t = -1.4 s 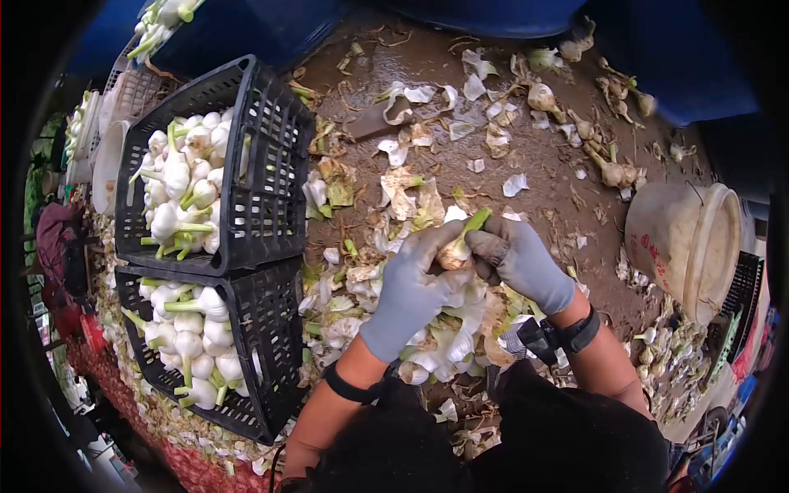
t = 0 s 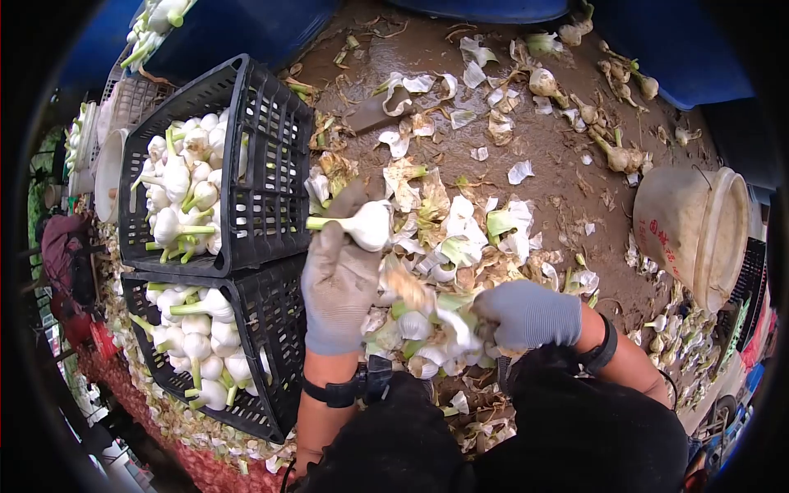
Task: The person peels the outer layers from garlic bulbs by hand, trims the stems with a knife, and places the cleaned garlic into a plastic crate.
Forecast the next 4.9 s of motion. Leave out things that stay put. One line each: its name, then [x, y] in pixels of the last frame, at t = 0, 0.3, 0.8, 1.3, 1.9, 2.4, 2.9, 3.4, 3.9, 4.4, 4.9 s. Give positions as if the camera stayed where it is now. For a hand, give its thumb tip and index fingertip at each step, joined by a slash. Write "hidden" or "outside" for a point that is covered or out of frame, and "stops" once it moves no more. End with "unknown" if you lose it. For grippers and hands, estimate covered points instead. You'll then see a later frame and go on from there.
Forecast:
garlic bulb with green stem: [369, 226] [165, 211] hidden hidden hidden hidden hidden hidden hidden hidden hidden
garlic bulb with green stem: [619, 159] [619, 159] [473, 241] [438, 248] [432, 237] [419, 234] [424, 251] [448, 267] [377, 211] [405, 213] hidden
left hand: [321, 224]/[352, 191] [153, 262]/[175, 181] [499, 264]/[495, 204] [446, 267]/[445, 212] [450, 265]/[412, 224] [379, 230]/[413, 202] [424, 221]/[408, 200] [452, 259]/[460, 255] [337, 202]/[361, 181] [367, 202]/[388, 197] [417, 210]/[409, 186]
right hand: [488, 332]/[491, 328] [574, 189]/[567, 162] [508, 209]/[500, 222] [473, 238]/[478, 253] [461, 232]/[456, 231] [458, 231]/[464, 210] [464, 270]/[464, 266] [494, 236]/[494, 214] [470, 279]/[468, 218] [508, 203]/[491, 191] [624, 166]/[629, 157]

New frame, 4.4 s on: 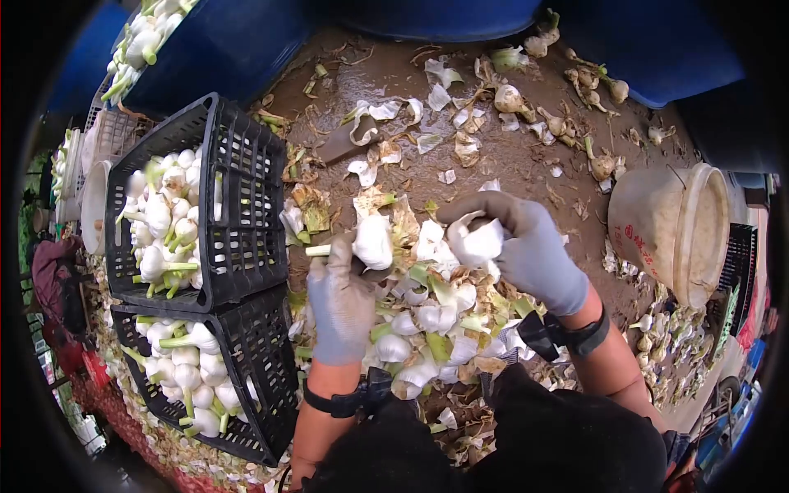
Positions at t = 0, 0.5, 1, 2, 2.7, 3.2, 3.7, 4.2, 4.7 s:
garlic bulb with green stem: [602, 166] [601, 167] [498, 233] [407, 260] [388, 257] [438, 305] [395, 286] [392, 274] [399, 281]
left hand: [333, 238]/[354, 230] [379, 244]/[373, 219] [473, 286]/[470, 240] [388, 261]/[394, 227] [385, 285]/[378, 237] [437, 332]/[428, 275] [377, 288]/[376, 254] [397, 273]/[373, 266] [403, 289]/[380, 282]
right hand: [464, 232]/[448, 222] [595, 174]/[601, 164] [496, 233]/[497, 201] [441, 270]/[446, 246] [435, 254]/[428, 253] [446, 216]/[431, 196] [440, 253]/[434, 225] [421, 281]/[410, 255] [434, 256]/[428, 240]

